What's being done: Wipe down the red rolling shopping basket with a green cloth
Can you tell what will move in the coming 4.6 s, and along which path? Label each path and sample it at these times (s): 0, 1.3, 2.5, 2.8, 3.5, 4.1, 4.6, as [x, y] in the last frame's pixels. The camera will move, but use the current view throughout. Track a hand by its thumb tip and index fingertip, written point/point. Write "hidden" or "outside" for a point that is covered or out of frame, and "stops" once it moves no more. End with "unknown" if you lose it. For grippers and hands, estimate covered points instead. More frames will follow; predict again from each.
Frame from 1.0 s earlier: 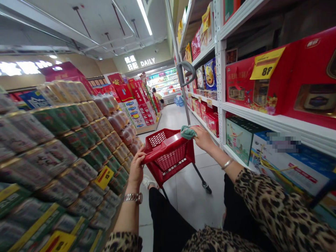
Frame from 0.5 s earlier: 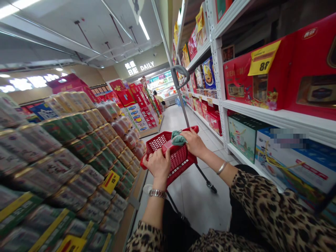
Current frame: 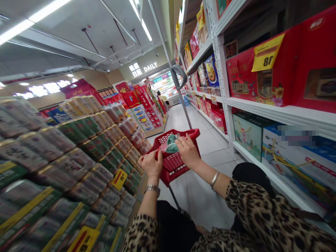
red rolling shopping basket: [173, 155] hidden [174, 156] [178, 155] [184, 150] [185, 152] [190, 157]
green cloth: [172, 143] [177, 162] [171, 155] [179, 152] [184, 144] [120, 73] [133, 103]
right hand: [172, 148]/[166, 145] [184, 165]/[171, 160] [169, 160]/[159, 151] [177, 157]/[167, 152] [185, 152]/[175, 147] [132, 89]/[104, 77] [141, 120]/[127, 120]

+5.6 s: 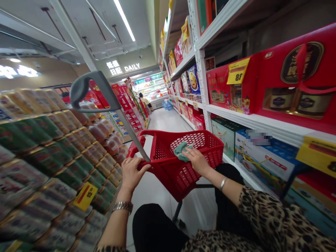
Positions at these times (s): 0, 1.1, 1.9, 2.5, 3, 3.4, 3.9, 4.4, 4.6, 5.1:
red rolling shopping basket: [178, 157] [177, 155] [168, 161] [171, 158] [175, 156] [171, 158] [166, 156] [161, 155] [157, 154] [155, 157]
green cloth: [182, 150] [151, 161] [193, 154] [194, 150] [144, 165] [172, 161] [195, 151] [184, 159] [176, 167] [179, 170]
left hand: [141, 165]/[138, 167] [132, 164]/[133, 172] [121, 163]/[121, 169] [128, 160]/[129, 167] [126, 161]/[127, 170] [122, 160]/[122, 169] [120, 158]/[122, 164] [150, 165]/[147, 158] [160, 167]/[159, 161] [160, 174]/[160, 166]
right hand: [184, 160]/[174, 155] [151, 176]/[141, 169] [195, 162]/[186, 155] [186, 155]/[184, 150] [144, 174]/[136, 163] [175, 167]/[164, 161] [194, 155]/[186, 151] [185, 165]/[177, 158] [177, 173]/[169, 167] [182, 176]/[172, 170]

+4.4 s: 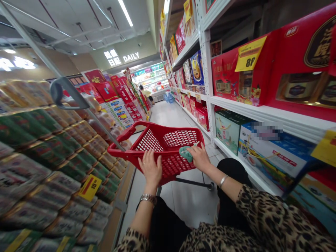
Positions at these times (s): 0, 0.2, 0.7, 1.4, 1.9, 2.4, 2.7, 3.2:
red rolling shopping basket: [162, 149] [158, 148] [156, 151] [166, 149] [166, 147] [171, 138] [169, 137] [165, 140]
green cloth: [186, 153] [178, 161] [180, 164] [200, 138] [189, 139] [160, 145] [175, 135] [172, 138]
left hand: [151, 159]/[147, 152] [161, 161]/[160, 155] [161, 168]/[161, 160] [113, 145]/[119, 148] [131, 145]/[129, 140] [136, 138]/[133, 133] [140, 135]/[136, 132] [135, 136]/[132, 135]
right hand: [187, 159]/[179, 152] [179, 167]/[170, 161] [184, 170]/[173, 164] [198, 143]/[192, 139] [184, 142]/[180, 140] [160, 146]/[152, 141] [172, 136]/[168, 134] [170, 138]/[165, 134]

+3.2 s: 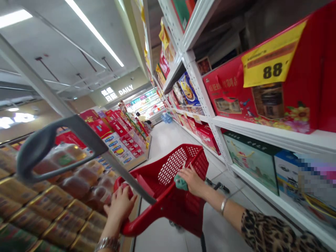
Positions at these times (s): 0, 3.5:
red rolling shopping basket: [171, 183] [166, 218]
green cloth: [181, 182] [188, 195]
left hand: [127, 193]/[124, 188] [97, 246]/[101, 221]
right hand: [177, 182]/[169, 177] [187, 203]/[174, 207]

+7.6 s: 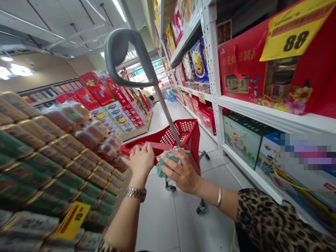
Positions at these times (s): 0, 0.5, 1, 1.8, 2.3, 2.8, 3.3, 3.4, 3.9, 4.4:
red rolling shopping basket: [173, 143] [173, 146] [170, 152] [165, 171] [155, 177] [159, 176] [161, 184] [165, 184] [168, 173] [168, 173]
green cloth: [166, 164] [195, 145] [174, 154] [182, 153] [194, 140] [186, 178] [212, 177] [224, 168] [216, 148] [194, 149]
left hand: [141, 148]/[140, 147] [135, 148]/[138, 146] [145, 157]/[147, 159] [147, 173]/[154, 179] [157, 184]/[167, 184] [148, 184]/[153, 172] [177, 180]/[174, 170] [174, 180]/[171, 168] [145, 182]/[147, 182] [160, 183]/[163, 185]
right hand: [160, 174]/[151, 173] [196, 157]/[181, 148] [166, 165]/[153, 159] [181, 167]/[164, 161] [193, 149]/[178, 146] [188, 192]/[165, 189] [212, 196]/[188, 185] [221, 189]/[196, 178] [212, 160]/[193, 153] [186, 154]/[181, 154]

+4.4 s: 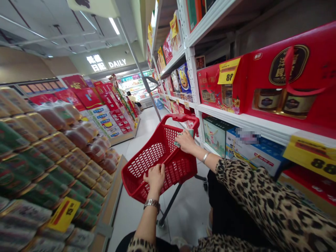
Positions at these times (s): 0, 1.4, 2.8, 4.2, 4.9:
red rolling shopping basket: [160, 160] [168, 153] [150, 168] [147, 167] [149, 162]
green cloth: [180, 140] [188, 133] [180, 139] [169, 138] [145, 164]
left hand: [154, 168]/[156, 171] [159, 171]/[157, 177] [109, 184]/[114, 180] [98, 183]/[117, 184] [91, 171]/[99, 169]
right hand: [174, 144]/[170, 145] [183, 137]/[177, 135] [179, 141]/[171, 142] [167, 140]/[157, 140] [141, 172]/[129, 169]

